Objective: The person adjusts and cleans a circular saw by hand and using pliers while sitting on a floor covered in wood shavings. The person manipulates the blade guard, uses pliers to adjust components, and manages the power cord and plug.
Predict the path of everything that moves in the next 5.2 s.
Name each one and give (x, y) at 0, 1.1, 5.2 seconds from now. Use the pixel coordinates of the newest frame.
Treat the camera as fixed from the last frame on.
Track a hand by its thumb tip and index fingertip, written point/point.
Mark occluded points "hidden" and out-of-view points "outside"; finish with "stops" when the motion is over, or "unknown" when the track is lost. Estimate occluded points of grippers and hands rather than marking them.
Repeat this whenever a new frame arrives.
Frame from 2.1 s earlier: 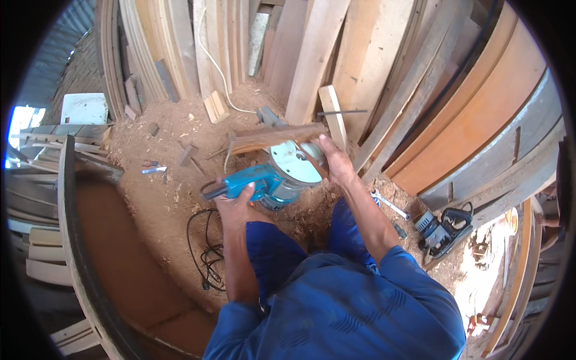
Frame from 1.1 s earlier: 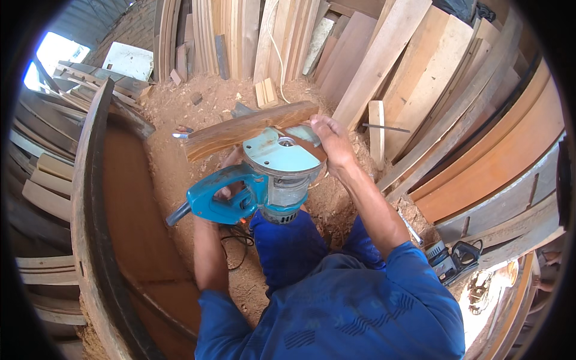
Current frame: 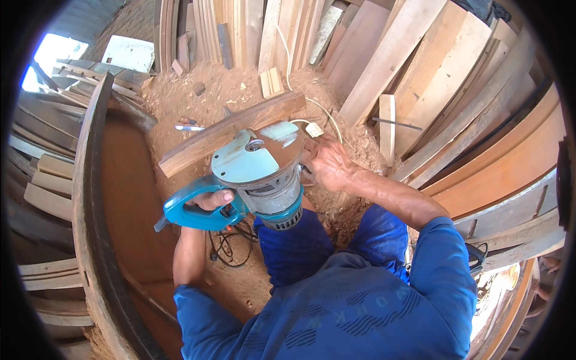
teal power router with wooden guide fence: (255, 169) (253, 174) (273, 165)
right hand: (306, 166)/(302, 154) (295, 219)/(300, 166) (326, 122)/(327, 115)

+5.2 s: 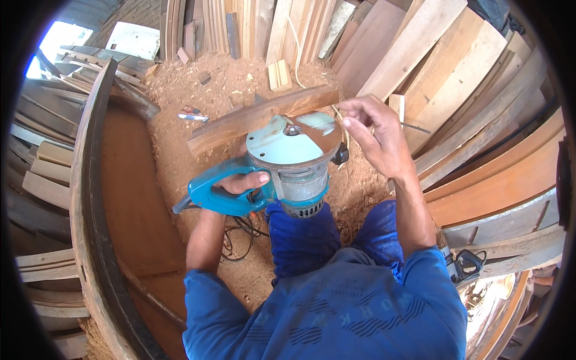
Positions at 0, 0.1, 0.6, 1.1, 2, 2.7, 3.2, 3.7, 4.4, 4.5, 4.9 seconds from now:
teal power router with wooden guide fence: (284, 160) (284, 160) (294, 165) (293, 160) (281, 160) (286, 153) (287, 154) (286, 154) (285, 154) (285, 153) (291, 155)
left hand: (266, 179)/(264, 129) (270, 179)/(269, 131) (286, 189)/(288, 124) (280, 178)/(279, 124) (257, 164)/(257, 129) (259, 160)/(262, 128) unknown
right hand: (344, 120)/(344, 113) (312, 127)/(317, 121) (316, 140)/(319, 135) (314, 128)/(308, 122) (342, 140)/(326, 143) (308, 201)/(315, 152) (341, 160)/(335, 136) (335, 163)/(330, 141) (304, 201)/(315, 154) (312, 202)/(317, 157) (343, 151)/(333, 143)

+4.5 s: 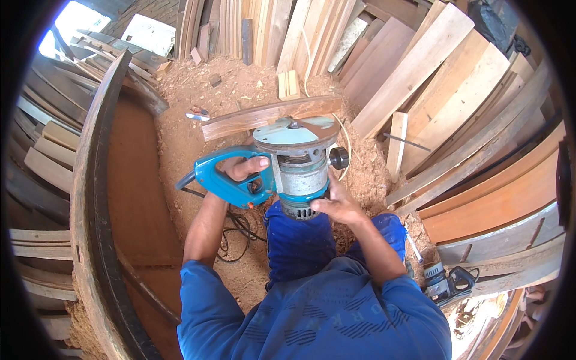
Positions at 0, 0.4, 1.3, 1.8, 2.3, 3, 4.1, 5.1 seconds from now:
right hand: (311, 206)/(319, 165) (344, 159)/(335, 152) (336, 168)/(336, 148) (336, 164)/(336, 148) (338, 167)/(338, 153) (336, 168)/(332, 152) (337, 172)/(336, 147) (343, 179)/(341, 160)

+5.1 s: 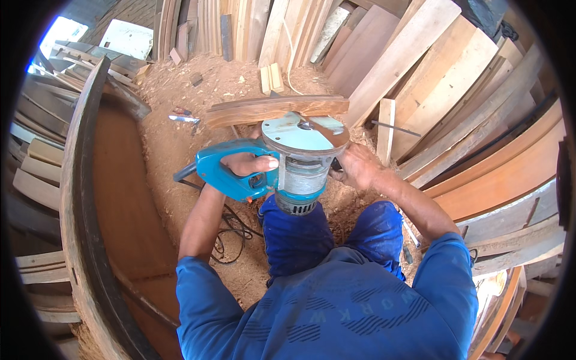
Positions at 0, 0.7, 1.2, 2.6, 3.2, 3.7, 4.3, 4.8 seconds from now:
teal power router with wooden guide fence: (292, 155) (300, 167) (298, 163) (302, 167) (253, 173) (248, 172) (255, 169) (279, 169)
left hand: (274, 163)/(272, 120) (287, 194)/(297, 131) (286, 189)/(295, 126) (285, 188)/(296, 141) (197, 169)/(212, 164) (238, 133)/(225, 141) (247, 132)/(231, 134) (253, 164)/(251, 150)
right hand: (337, 171)/(334, 151) (333, 182)/(323, 143) (331, 183)/(320, 143) (346, 126)/(338, 123) (294, 145)/(295, 142) (292, 191)/(293, 172) (308, 186)/(313, 181) (305, 212)/(312, 197)

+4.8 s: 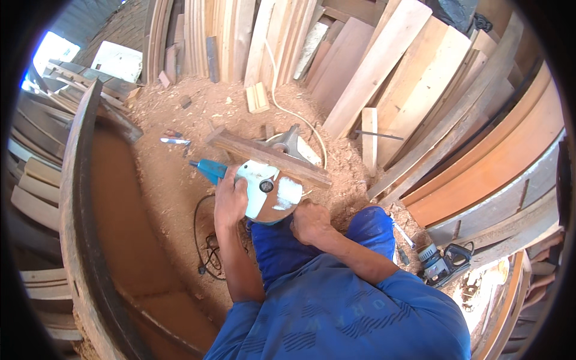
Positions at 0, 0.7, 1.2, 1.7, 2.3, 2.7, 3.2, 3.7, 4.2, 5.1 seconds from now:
teal power router with wooden guide fence: (268, 183) (289, 195) (275, 190) (259, 196) (259, 186) (264, 184) (256, 187) (257, 186) (257, 185) (253, 198)
left hand: (243, 179)/(240, 166) (269, 193)/(264, 175) (255, 184)/(255, 170) (233, 185)/(237, 175) (255, 157)/(229, 160) (264, 152)/(235, 153) (250, 156)/(233, 161) (253, 155)/(236, 158) (237, 147)/(231, 153) (252, 159)/(231, 156)
right hand: (296, 222)/(302, 208) (301, 243)/(295, 219) (292, 241)/(285, 214) (314, 169)/(321, 153) (300, 153)/(306, 159) (307, 153)/(307, 155) (312, 156)/(308, 154) (324, 144)/(320, 140) (323, 147)/(318, 142) (321, 174)/(317, 163)

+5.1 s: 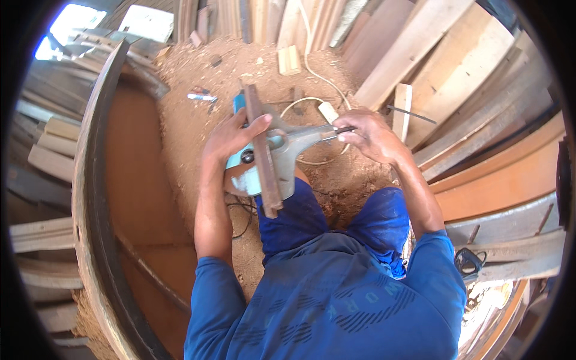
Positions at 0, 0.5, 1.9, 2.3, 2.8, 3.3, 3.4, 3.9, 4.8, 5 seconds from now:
teal power router with wooden guide fence: (265, 157) (273, 149) (276, 148) (276, 148) (274, 148) (273, 147) (274, 146) stops
left hand: (268, 115)/(250, 112) (279, 112)/(259, 115) stops
right hand: (340, 140)/(338, 128) (344, 129)/(343, 126) (342, 130)/(339, 126) (344, 130)/(343, 129) (342, 129)/(341, 128) (339, 127)/(338, 125) (340, 128)/(338, 126) (342, 125)/(341, 121) (334, 130)/(326, 136) (335, 130)/(330, 142)

